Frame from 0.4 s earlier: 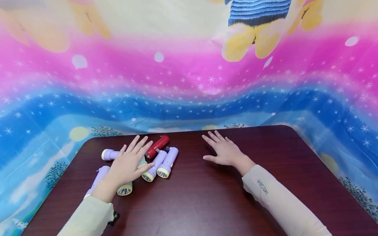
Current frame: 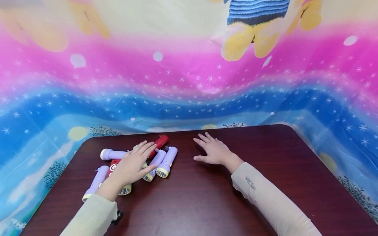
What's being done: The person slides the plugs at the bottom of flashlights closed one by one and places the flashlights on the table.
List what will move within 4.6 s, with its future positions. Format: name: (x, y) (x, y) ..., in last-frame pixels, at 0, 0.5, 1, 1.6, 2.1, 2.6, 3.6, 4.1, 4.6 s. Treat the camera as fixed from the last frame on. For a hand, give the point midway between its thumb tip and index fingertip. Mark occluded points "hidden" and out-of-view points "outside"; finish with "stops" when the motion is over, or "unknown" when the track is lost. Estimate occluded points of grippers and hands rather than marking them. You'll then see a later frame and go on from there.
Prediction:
purple flashlight with yellow rim: (167, 162) (167, 162) (167, 162) (167, 162) (169, 162) (171, 161) (175, 152) (179, 151) (183, 153)
left hand: (158, 156) (162, 160) (165, 161) (166, 166) (166, 168) (167, 168) (172, 163) (177, 163) (181, 165)
right hand: (196, 149) (185, 152) (179, 152) (176, 153) (177, 154) (179, 153) (180, 143) (184, 141) (186, 144)

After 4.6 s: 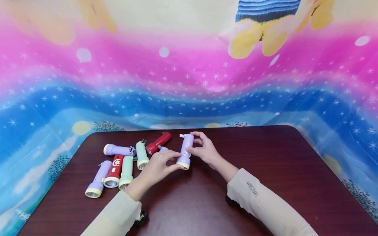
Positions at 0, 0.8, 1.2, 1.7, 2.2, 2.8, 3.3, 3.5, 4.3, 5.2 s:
purple flashlight with yellow rim: (186, 151) (191, 153) (194, 154) (198, 156) (201, 157) (203, 164) (202, 167) stops
left hand: (185, 163) (191, 168) (194, 169) (198, 171) (199, 170) (191, 155) (194, 152) (197, 153) stops
right hand: (190, 142) (194, 144) (196, 145) (200, 146) (203, 148) (206, 154) (205, 157) stops

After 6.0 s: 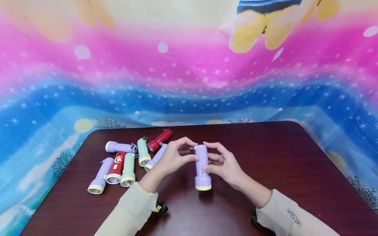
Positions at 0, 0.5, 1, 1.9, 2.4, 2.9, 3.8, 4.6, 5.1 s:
purple flashlight with yellow rim: (202, 167) (200, 169) (201, 169) (200, 169) (204, 167) (208, 166) (225, 163) (239, 164) (247, 163)
left hand: (200, 153) (199, 154) (200, 155) (200, 155) (203, 154) (206, 152) (222, 150) (236, 151) (243, 150)
right hand: (204, 156) (202, 158) (204, 158) (202, 159) (206, 157) (210, 155) (227, 153) (241, 154) (246, 153)

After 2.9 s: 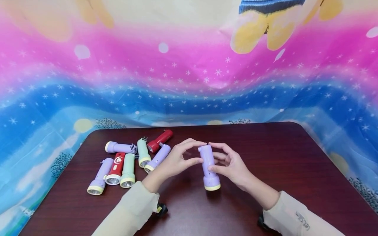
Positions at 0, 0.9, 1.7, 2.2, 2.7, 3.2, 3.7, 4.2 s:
purple flashlight with yellow rim: (209, 167) (226, 165) (240, 166) (248, 164) (251, 167) (253, 170) stops
left hand: (207, 154) (223, 151) (237, 152) (244, 151) (246, 155) (249, 157) (247, 158) (247, 160)
right hand: (210, 156) (228, 155) (242, 156) (247, 154) (249, 157) (250, 160) (249, 161) (247, 161)

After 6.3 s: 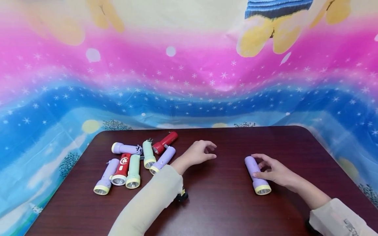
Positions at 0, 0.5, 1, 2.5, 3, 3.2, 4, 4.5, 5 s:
purple flashlight with yellow rim: (163, 161) (163, 161) (163, 161) (165, 161) (166, 162) (166, 163) (169, 160) (170, 158) (175, 158)
left hand: (218, 152) (194, 148) (180, 148) (172, 156) (173, 157) (174, 158) (176, 155) (177, 153) (180, 152)

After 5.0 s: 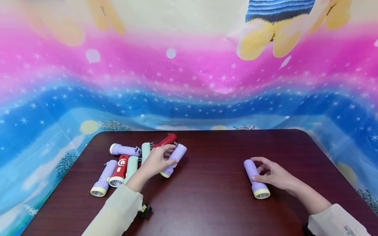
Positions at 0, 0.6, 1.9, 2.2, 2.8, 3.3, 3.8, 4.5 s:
purple flashlight with yellow rim: (174, 160) (181, 160) (196, 161) (199, 161) (204, 160) (206, 160) (210, 163) (212, 166)
left hand: (179, 154) (185, 154) (200, 156) (204, 156) (208, 153) (209, 153) (213, 156) (215, 157)
right hand: (253, 169) (254, 168) (248, 153) (239, 151) (223, 152) (218, 152) (216, 154) (214, 158)

